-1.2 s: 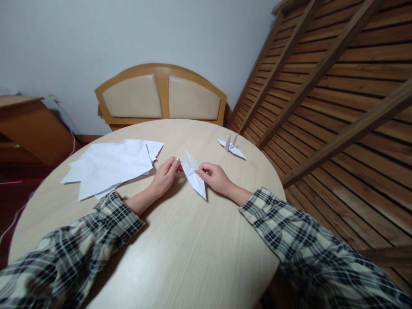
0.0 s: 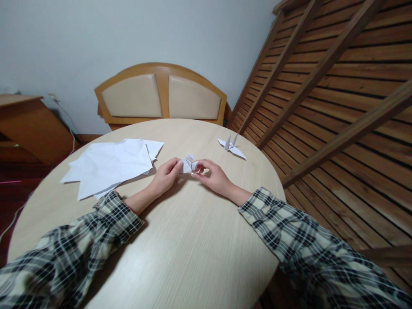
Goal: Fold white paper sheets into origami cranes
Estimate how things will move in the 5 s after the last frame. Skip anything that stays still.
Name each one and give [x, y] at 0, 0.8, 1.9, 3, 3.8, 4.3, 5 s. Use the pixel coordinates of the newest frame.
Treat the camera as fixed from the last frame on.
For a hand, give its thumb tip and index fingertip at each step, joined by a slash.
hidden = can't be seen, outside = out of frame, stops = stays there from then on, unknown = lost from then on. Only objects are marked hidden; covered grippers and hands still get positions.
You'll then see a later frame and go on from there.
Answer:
white origami crane: [189, 166] [190, 166] [197, 168] [200, 165] [198, 165] [198, 165] [198, 160]
left hand: [183, 164]/[185, 169] [182, 165]/[186, 168] [188, 168]/[184, 177] [186, 165]/[182, 175] [185, 166]/[182, 175] [185, 165]/[181, 174] [177, 159]/[176, 169]
right hand: [192, 175]/[191, 166] [197, 164]/[200, 168] [200, 160]/[200, 169] [205, 156]/[205, 167] [205, 156]/[205, 167] [206, 156]/[206, 167] [213, 149]/[213, 164]

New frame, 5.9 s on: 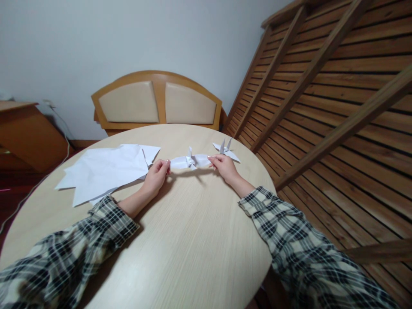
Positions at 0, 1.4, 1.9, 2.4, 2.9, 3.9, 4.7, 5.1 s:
white origami crane: [191, 162] [218, 148] stops
creased white paper sheet: [113, 169] [113, 169] [113, 169] [114, 169] [170, 153] [190, 161] stops
left hand: [169, 162]/[169, 170] [167, 161]/[167, 169] [162, 172]/[166, 165] [147, 169]/[146, 160] [177, 180]/[187, 159] [165, 161]/[157, 148] [172, 167]/[173, 163] [171, 165]/[170, 161]
right hand: [208, 157]/[208, 163] [221, 157]/[221, 151] [216, 157]/[213, 155] [215, 158]/[212, 155] [206, 154]/[198, 158] [209, 162]/[209, 160] [211, 161]/[211, 161] [207, 163]/[207, 161]

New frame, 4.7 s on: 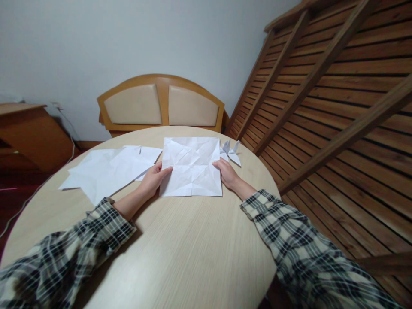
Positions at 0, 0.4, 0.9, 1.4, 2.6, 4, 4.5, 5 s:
creased white paper sheet: [191, 166] [189, 164] [187, 163] [187, 162] [189, 166] [176, 164] [182, 176] [184, 181]
left hand: [174, 169]/[175, 164] [173, 167]/[172, 163] [172, 166]/[170, 160] [170, 166]/[169, 161] [155, 153]/[167, 159] [174, 167]/[175, 171] [180, 177]/[181, 177] [183, 180]/[184, 182]
right hand: [213, 164]/[213, 163] [209, 166]/[210, 163] [209, 165]/[208, 163] [209, 165]/[210, 165] [214, 163]/[213, 160] [204, 177]/[198, 176] [200, 172]/[196, 169] [196, 179]/[198, 180]

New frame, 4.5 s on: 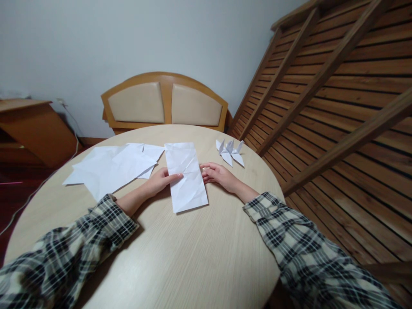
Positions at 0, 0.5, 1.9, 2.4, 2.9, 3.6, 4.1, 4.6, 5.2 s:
creased white paper sheet: [185, 175] [188, 179] [188, 191] [188, 190] [186, 192] [191, 183] [187, 165] [190, 160] [183, 152]
left hand: [183, 176]/[184, 176] [186, 179]/[186, 181] [187, 184]/[185, 188] [186, 179]/[186, 185] [186, 178]/[181, 185] [186, 182]/[186, 185] [179, 169]/[182, 167] [183, 174]/[186, 169] [179, 167]/[175, 169]
right hand: [203, 171]/[199, 168] [198, 178]/[201, 179] [200, 172]/[202, 181] [201, 173]/[199, 175] [206, 164]/[204, 174] [213, 156]/[212, 166] [200, 172]/[200, 177] stops

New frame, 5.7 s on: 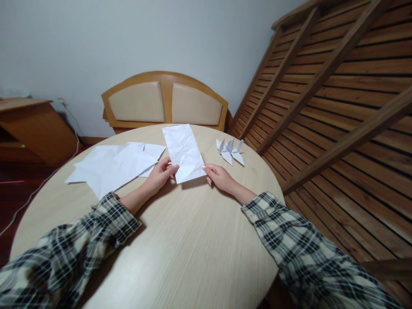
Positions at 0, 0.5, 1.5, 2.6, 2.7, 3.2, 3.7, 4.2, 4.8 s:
creased white paper sheet: [184, 153] [195, 168] [182, 156] [174, 156] [175, 157] [175, 154] [176, 154] [177, 156] [184, 152]
left hand: [180, 167]/[177, 168] [183, 174]/[185, 174] [182, 170]/[183, 177] [175, 169]/[175, 170] [176, 171]/[176, 171] [178, 167]/[176, 172] [181, 169]/[178, 176] [181, 167]/[180, 179] [177, 164]/[172, 151]
right hand: [202, 167]/[207, 178] [208, 160]/[210, 171] [196, 165]/[191, 175] [204, 174]/[199, 154] [202, 176]/[194, 163] [202, 171]/[198, 171] [202, 168]/[204, 175] [201, 170]/[199, 163] [205, 165]/[201, 163]

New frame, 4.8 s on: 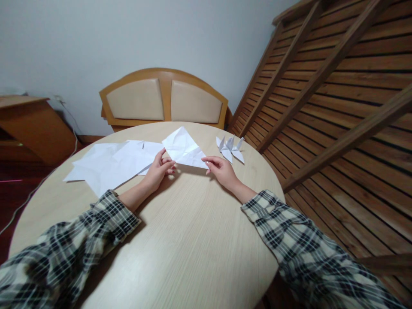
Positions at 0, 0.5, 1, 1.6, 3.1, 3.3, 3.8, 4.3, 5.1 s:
creased white paper sheet: [183, 149] [184, 160] [181, 160] [182, 163] [183, 156] [183, 157] [182, 159] [190, 170] [197, 162]
left hand: [176, 162]/[172, 149] [177, 169]/[184, 153] [175, 158]/[179, 159] [180, 162]/[181, 162] [181, 161]/[189, 167] [181, 161]/[189, 167] [185, 166]/[189, 170] [187, 175]/[184, 181] [183, 165]/[183, 172]
right hand: [205, 163]/[201, 161] [198, 168]/[192, 163] [205, 170]/[201, 149] [205, 171]/[195, 169] [201, 164]/[204, 169] [200, 165]/[206, 169] [200, 168]/[206, 166] [196, 172]/[199, 171] [204, 162]/[207, 168]

